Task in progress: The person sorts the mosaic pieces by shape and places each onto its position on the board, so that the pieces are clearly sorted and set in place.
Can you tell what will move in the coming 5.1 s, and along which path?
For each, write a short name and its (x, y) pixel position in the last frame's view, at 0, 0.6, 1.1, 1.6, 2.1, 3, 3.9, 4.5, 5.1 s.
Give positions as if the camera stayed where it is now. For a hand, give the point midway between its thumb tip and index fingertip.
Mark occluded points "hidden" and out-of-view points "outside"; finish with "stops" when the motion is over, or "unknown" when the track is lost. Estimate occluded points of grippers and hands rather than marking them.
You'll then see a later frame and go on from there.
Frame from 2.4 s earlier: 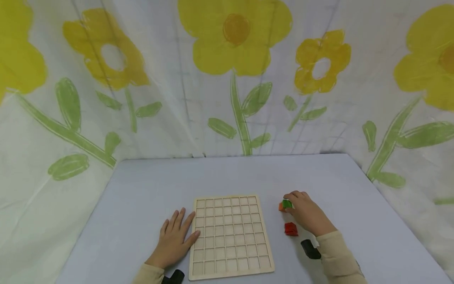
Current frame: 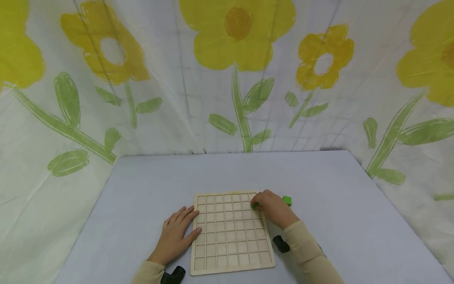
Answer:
green square tile: (287, 200) (287, 200) (287, 200) (287, 200) (287, 198) (275, 195) (246, 203) stops
right hand: (251, 208) (257, 200) (282, 190) (282, 195) (283, 201) (271, 198) (243, 208) stops

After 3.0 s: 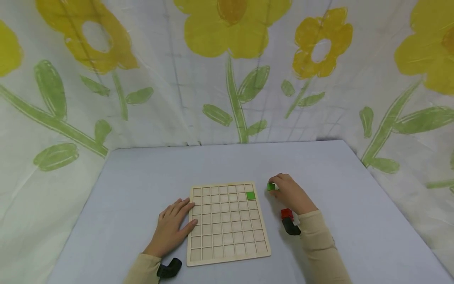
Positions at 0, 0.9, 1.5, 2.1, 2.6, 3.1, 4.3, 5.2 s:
green square tile: (271, 187) (242, 196) stops
green square tile: hidden (282, 191) (282, 191) (282, 191) (282, 191) (282, 191) (281, 188) (230, 196)
right hand: (267, 190) (239, 201) (238, 200) (238, 200) (255, 192) (279, 192) (278, 193) (230, 200)

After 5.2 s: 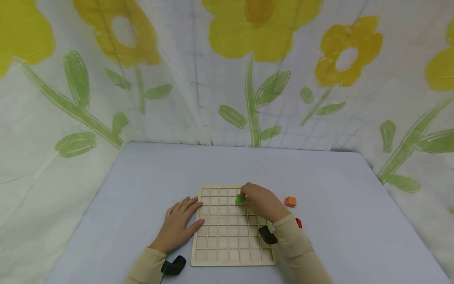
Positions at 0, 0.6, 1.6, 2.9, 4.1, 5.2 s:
green square tile: (240, 199) (231, 201) stops
orange square tile: (291, 200) (291, 200) (291, 200) (291, 200) (286, 192) (243, 199)
right hand: (240, 203) (230, 204) (230, 204) (288, 190) (282, 196) (238, 202)

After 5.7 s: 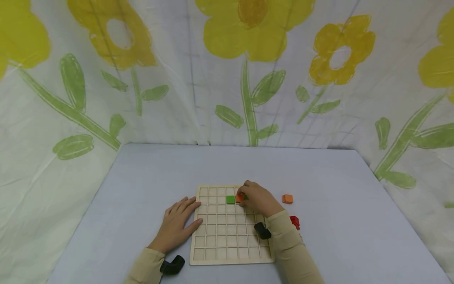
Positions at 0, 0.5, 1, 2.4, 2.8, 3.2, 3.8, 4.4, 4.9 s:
orange square tile: (287, 198) (287, 198) hidden (284, 196) (279, 192) (255, 187) (225, 200) (220, 201) (220, 200)
right hand: (235, 202) (237, 201) (263, 191) (283, 198) (277, 194) (253, 192) (224, 203) (218, 204) (217, 204)

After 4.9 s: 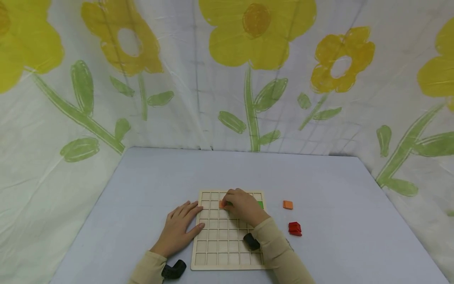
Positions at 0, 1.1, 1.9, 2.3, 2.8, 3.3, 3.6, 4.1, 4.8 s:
orange square tile: (288, 204) (288, 204) (285, 201) (283, 196) (254, 191) (223, 199) (217, 204) stops
right hand: (220, 208) (287, 200) (284, 205) (280, 198) (249, 193) (219, 204) (213, 208) stops

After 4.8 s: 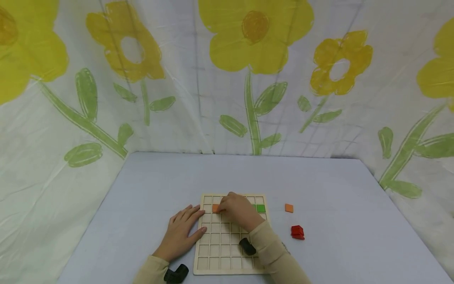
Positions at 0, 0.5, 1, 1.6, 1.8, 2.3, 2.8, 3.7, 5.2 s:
orange square tile: (289, 208) (289, 208) (289, 208) (289, 208) (289, 208) (289, 208) (286, 204) (250, 194) (206, 207)
right hand: (215, 213) (213, 211) (214, 210) (258, 194) (278, 195) (287, 207) (285, 208) (247, 198) (201, 211)

